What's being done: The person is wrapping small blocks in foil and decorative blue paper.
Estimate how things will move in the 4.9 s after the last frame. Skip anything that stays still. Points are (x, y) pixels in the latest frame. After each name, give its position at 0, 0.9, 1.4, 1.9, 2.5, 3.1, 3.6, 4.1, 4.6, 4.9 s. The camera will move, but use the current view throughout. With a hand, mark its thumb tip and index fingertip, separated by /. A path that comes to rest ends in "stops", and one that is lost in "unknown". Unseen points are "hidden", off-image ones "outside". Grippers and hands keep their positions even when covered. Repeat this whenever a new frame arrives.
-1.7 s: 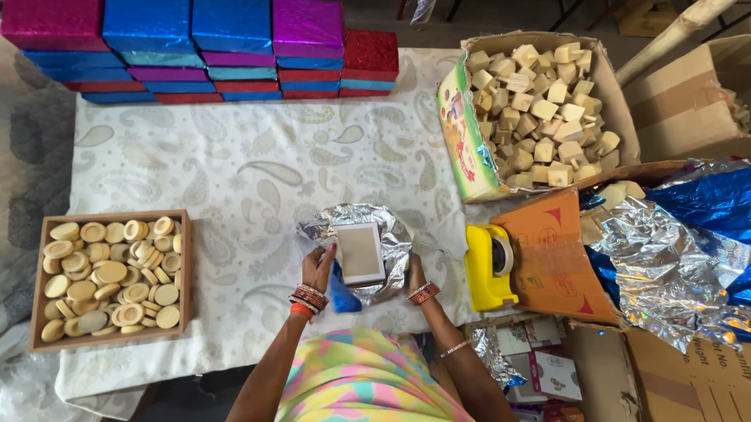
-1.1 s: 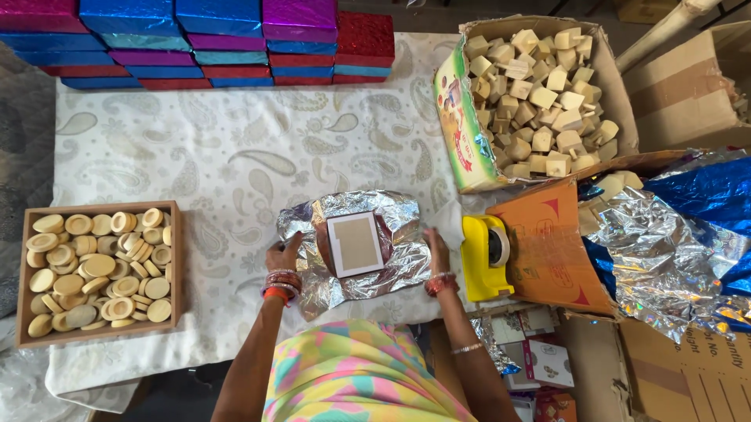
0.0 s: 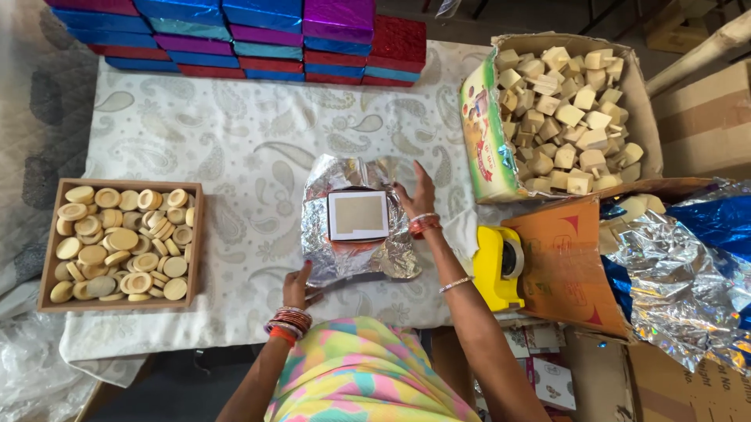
blue and silver foil wrapping sheet: (359, 223) (362, 237) (363, 240) (364, 247) (362, 250) (360, 228) (362, 231) (361, 234) (364, 237) (359, 224)
small white and orange cardboard box: (358, 216) (363, 236) (363, 236) (363, 236) (363, 236) (363, 236) (367, 228) (365, 231) (365, 233) (365, 246)
left hand: (311, 264)/(311, 272) (320, 288)/(306, 269) (315, 203)/(294, 189) (318, 201)/(300, 198) (315, 199)/(298, 186) (324, 211)/(326, 196) (364, 252)/(368, 221) (360, 253)/(365, 225) (359, 251)/(366, 226) (359, 248)/(365, 238)
right hand: (395, 183)/(411, 162) (417, 216)/(430, 204) (403, 198)/(425, 182) (401, 199)/(415, 184) (405, 197)/(407, 195) (389, 264)/(395, 241) (375, 309)/(372, 287) (380, 306)/(371, 295) (375, 291)/(370, 286) (382, 275)/(378, 270)

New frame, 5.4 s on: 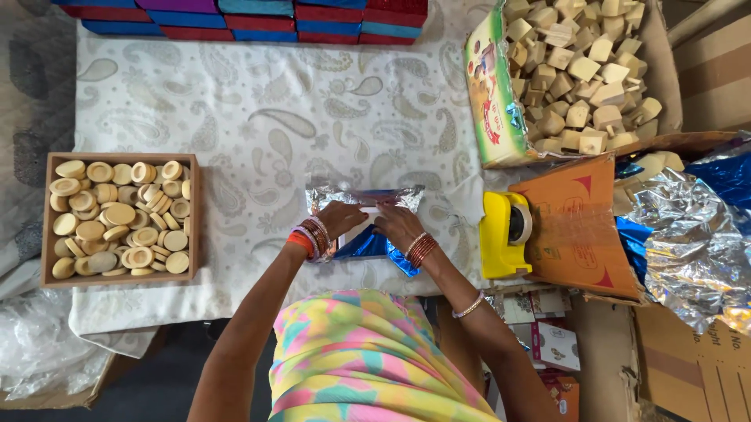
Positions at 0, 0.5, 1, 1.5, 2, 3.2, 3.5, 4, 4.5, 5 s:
blue and silver foil wrapping sheet: (364, 226) (360, 215) (363, 211) (362, 208) (368, 206) (367, 216) stops
left hand: (359, 226)/(363, 218) (294, 227)/(300, 211) (353, 229)/(360, 218) (350, 225)/(362, 208) (353, 224)/(363, 206) (366, 241)/(363, 215) (366, 246)/(363, 220) (366, 238)/(363, 218) stops
right hand: (375, 230)/(377, 222) (371, 230)/(377, 224) (374, 223)/(376, 210) (410, 268)/(409, 248) (430, 248)/(430, 241) (405, 225)/(407, 223) (410, 221)/(418, 216) (397, 241)/(405, 236) (402, 182)/(399, 172) (378, 192)/(383, 173)

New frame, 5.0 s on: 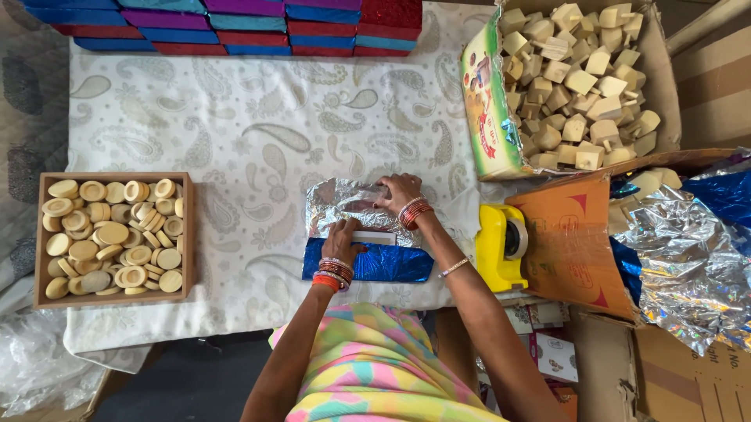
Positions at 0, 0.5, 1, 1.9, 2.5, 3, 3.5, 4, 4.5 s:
blue and silver foil wrapping sheet: (366, 231) (367, 246) (369, 247) (369, 250) (368, 246) (362, 250) (370, 249) stops
left hand: (364, 250)/(359, 229) (362, 245)/(359, 238) (366, 259)/(369, 255) (362, 261)/(367, 255) (364, 247)/(366, 241) (370, 251)/(370, 249) (372, 244)/(371, 241) (374, 235)/(375, 230) (369, 245)/(382, 237)
right hand: (375, 203)/(380, 183) (376, 220)/(380, 213) (373, 235)/(377, 228) (378, 247)/(370, 240) (366, 213)/(355, 207) (307, 229)/(303, 231) (345, 196)/(334, 218) (345, 201)/(357, 230) (347, 195)/(339, 227)

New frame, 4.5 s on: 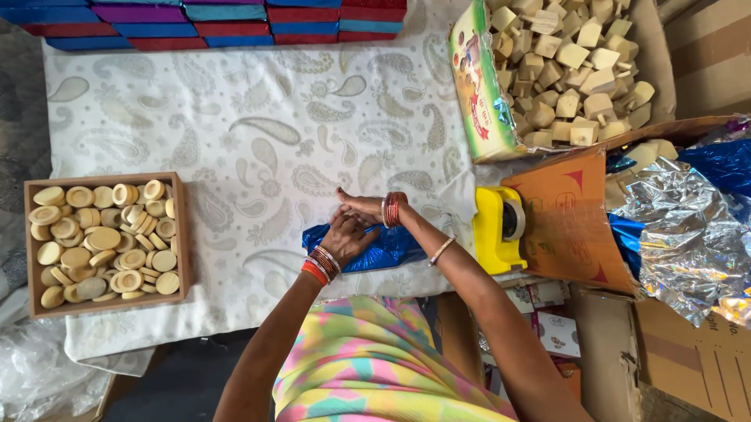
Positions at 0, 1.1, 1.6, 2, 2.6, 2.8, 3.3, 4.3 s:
left hand: (364, 240)/(377, 231) (362, 234)/(359, 219) (359, 240)/(359, 223) (354, 224)/(361, 220) (350, 237)/(359, 219) (341, 239)/(359, 217) (338, 243)/(345, 223) (338, 239)/(332, 236)
right hand: (338, 191)/(333, 224) (365, 255)/(364, 224) (363, 247)/(361, 235) (361, 245)/(362, 241) (368, 253)/(362, 245) (367, 249)/(363, 242) (362, 248)/(358, 243) (357, 241)/(360, 240)

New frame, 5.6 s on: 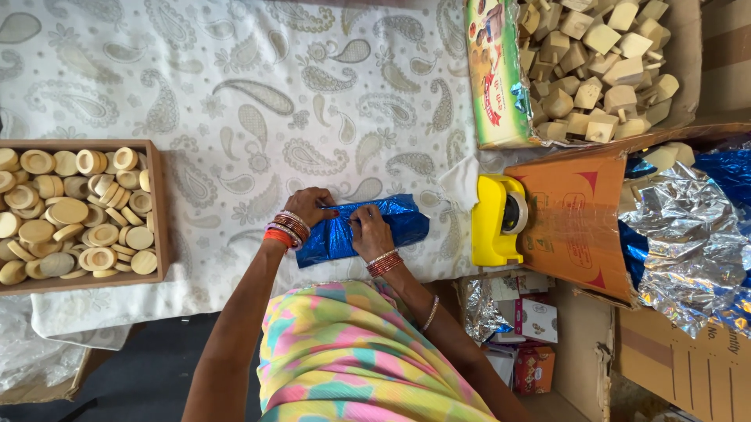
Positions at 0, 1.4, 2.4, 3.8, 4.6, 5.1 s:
blue and silver foil wrapping sheet: (360, 230) (361, 231) (368, 241) (381, 233) (364, 222) (365, 221)
left hand: (337, 217)/(331, 207) (353, 226)/(356, 198) (383, 238)/(378, 221) (372, 228)/(379, 209) (337, 221)/(329, 193) (323, 236)/(334, 218)
right hand: (352, 223)/(354, 217) (385, 232)/(400, 204) (395, 219)/(390, 206) (423, 206)/(433, 191) (395, 233)/(404, 203) (395, 237)/(395, 211)

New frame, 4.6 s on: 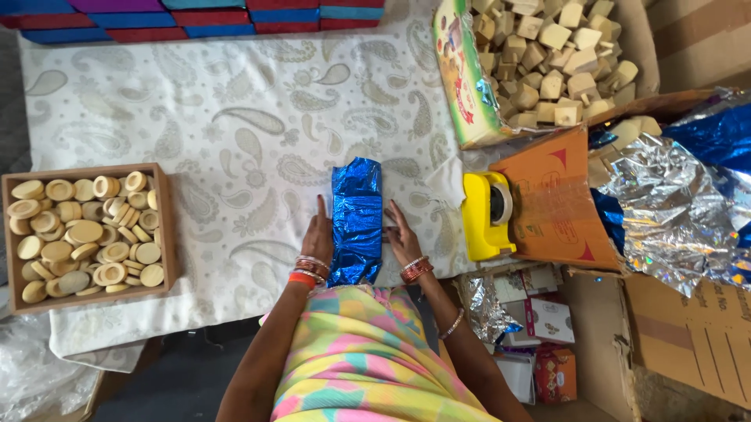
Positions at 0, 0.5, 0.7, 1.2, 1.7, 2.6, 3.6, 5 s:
blue and silver foil wrapping sheet: (357, 223) (357, 221) (356, 216) (347, 202) (348, 194) (346, 203) (348, 208) (350, 201)
small white and orange cardboard box: hidden hidden (365, 234) (357, 208) (359, 205) (360, 207) hidden hidden
left hand: (331, 225)/(322, 198) (319, 239)/(328, 221) (322, 241)/(327, 227) (336, 227)/(314, 185) (333, 220)/(315, 199) (331, 228)/(330, 201) (339, 228)/(359, 211) (344, 232)/(343, 221)
right hand: (388, 231)/(392, 201) (386, 234)/(384, 209) (379, 244)/(381, 208) (375, 225)/(386, 195) (366, 224)/(384, 191) (351, 240)/(385, 186) (369, 231)/(360, 211) (356, 224)/(356, 218)

